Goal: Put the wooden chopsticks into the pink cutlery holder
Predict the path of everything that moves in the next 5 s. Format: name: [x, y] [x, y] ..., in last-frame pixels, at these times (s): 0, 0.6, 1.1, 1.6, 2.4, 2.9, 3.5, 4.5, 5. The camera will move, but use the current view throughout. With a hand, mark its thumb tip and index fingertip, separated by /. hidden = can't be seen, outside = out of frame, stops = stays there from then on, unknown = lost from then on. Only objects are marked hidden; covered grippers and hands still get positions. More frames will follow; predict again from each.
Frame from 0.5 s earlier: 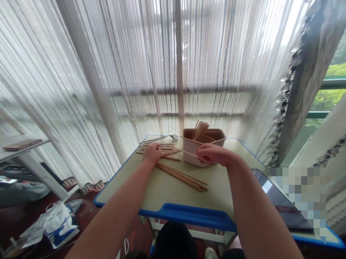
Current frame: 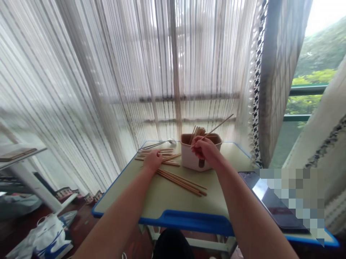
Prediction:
wooden chopstick: [212, 131] [222, 135] [207, 142] [209, 130] [194, 137] [195, 139] hidden hidden hidden
left hand: [161, 154]/[161, 153] [162, 154]/[162, 154] [164, 153]/[163, 155] [175, 156]/[175, 150] [187, 157]/[183, 145] [185, 159]/[181, 147] [185, 159]/[181, 147] [166, 154]/[167, 147] [161, 151]/[162, 145]
right hand: [196, 146]/[195, 144] [202, 134]/[194, 141] [196, 137]/[195, 139] [202, 132]/[198, 135] [195, 139]/[191, 133] [199, 135]/[201, 127] [196, 139]/[200, 127] [181, 175]/[180, 179] [185, 180]/[187, 179]

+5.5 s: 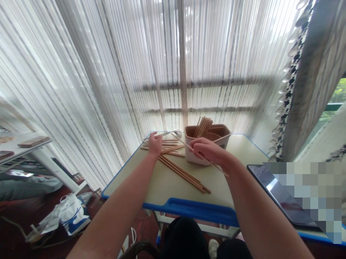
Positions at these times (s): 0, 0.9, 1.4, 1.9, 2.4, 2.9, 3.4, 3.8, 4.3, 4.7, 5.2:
wooden chopstick: [199, 153] [201, 123] [201, 129] hidden hidden hidden hidden hidden hidden hidden hidden
wooden chopstick: hidden hidden hidden hidden [187, 175] [192, 165] [219, 111] [203, 120] [201, 129] hidden hidden
left hand: [161, 136]/[158, 132] [192, 152]/[187, 138] [194, 155]/[189, 141] [191, 153]/[188, 140] [164, 138]/[163, 134] [154, 137]/[154, 135] [173, 140]/[171, 135] [196, 155]/[191, 141] [197, 157]/[191, 144] stops
right hand: [194, 150]/[197, 154] [201, 129]/[202, 131] [201, 132]/[200, 130] [195, 135]/[193, 131] [187, 171]/[188, 171] [189, 167]/[192, 170] [209, 131]/[209, 133] [202, 133]/[203, 135] [204, 131]/[201, 122] [199, 134]/[198, 122] [195, 134]/[195, 121]

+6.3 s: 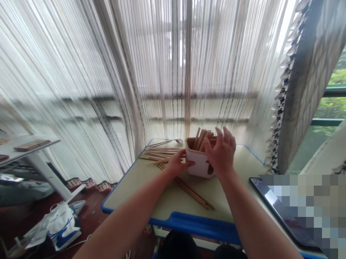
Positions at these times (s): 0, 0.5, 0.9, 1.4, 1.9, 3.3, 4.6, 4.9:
wooden chopstick: hidden hidden hidden hidden [187, 185] hidden [176, 162] [191, 149]
left hand: [194, 163]/[190, 151] [195, 165]/[191, 152] [195, 163]/[193, 151] [184, 166]/[184, 153] [165, 158]/[167, 157] [169, 163]/[169, 162] [177, 160]/[179, 160] [179, 161]/[181, 160]
right hand: [208, 138]/[217, 127] [201, 139]/[211, 140] [202, 140]/[216, 135] [207, 141]/[225, 132] [179, 179]/[183, 176] unknown

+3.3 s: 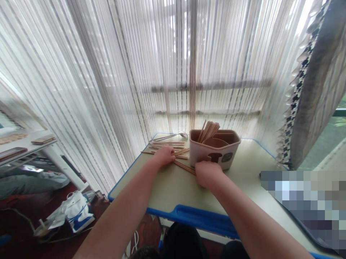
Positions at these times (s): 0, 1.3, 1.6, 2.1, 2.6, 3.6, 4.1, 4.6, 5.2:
wooden chopstick: hidden [179, 155] [195, 141] [235, 126] [209, 134] hidden hidden hidden hidden
wooden chopstick: hidden hidden hidden hidden [173, 160] [173, 157] [171, 159] [170, 153] [169, 151]
left hand: [173, 157]/[173, 156] [181, 154]/[183, 154] [182, 154]/[185, 153] [187, 149]/[187, 147] [199, 158]/[194, 144] [170, 162]/[170, 161] [164, 163]/[168, 161] [166, 156]/[166, 159] [161, 158]/[163, 160]

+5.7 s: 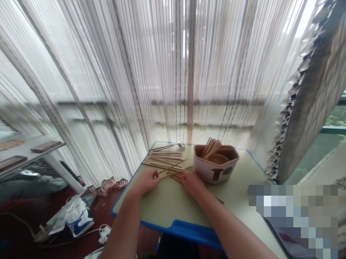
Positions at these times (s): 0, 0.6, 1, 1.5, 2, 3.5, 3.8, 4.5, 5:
wooden chopstick: [165, 170] [164, 152] [273, 117] [238, 124] [237, 135] [237, 143] stops
wooden chopstick: hidden hidden [200, 189] [200, 189] [200, 189] [197, 187] [207, 179] [260, 138] [242, 131]
left hand: [156, 179]/[158, 179] [141, 169]/[125, 156] [206, 164]/[190, 144] [203, 163]/[196, 147] [199, 163]/[194, 147] [180, 149]/[182, 151] [180, 150]/[182, 152] [198, 163]/[194, 154] [199, 165]/[194, 155]
right hand: [181, 175]/[180, 174] [187, 161]/[188, 164] [245, 127]/[237, 136] [229, 139]/[228, 142] [230, 142]/[229, 145] [221, 195]/[220, 195] unknown

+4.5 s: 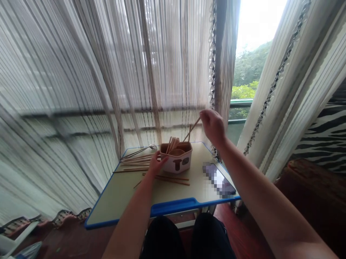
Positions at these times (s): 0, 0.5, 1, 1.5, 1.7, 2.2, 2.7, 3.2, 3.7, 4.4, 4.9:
wooden chopstick: [192, 129] [188, 127] [187, 138] [188, 137] [184, 137] stops
wooden chopstick: [168, 178] [168, 178] [168, 178] [168, 178] [168, 178] [171, 176] [185, 169] [192, 167] [195, 168] [205, 134] [195, 126]
right hand: [202, 113]/[200, 115] [190, 116]/[189, 118] [186, 135]/[187, 138] [190, 142]/[192, 137] [192, 164]/[192, 163] [188, 173]/[186, 173] [202, 164]/[201, 165] [205, 163]/[206, 163] [205, 163]/[205, 161] [211, 126]/[208, 125] [194, 120]/[193, 119]

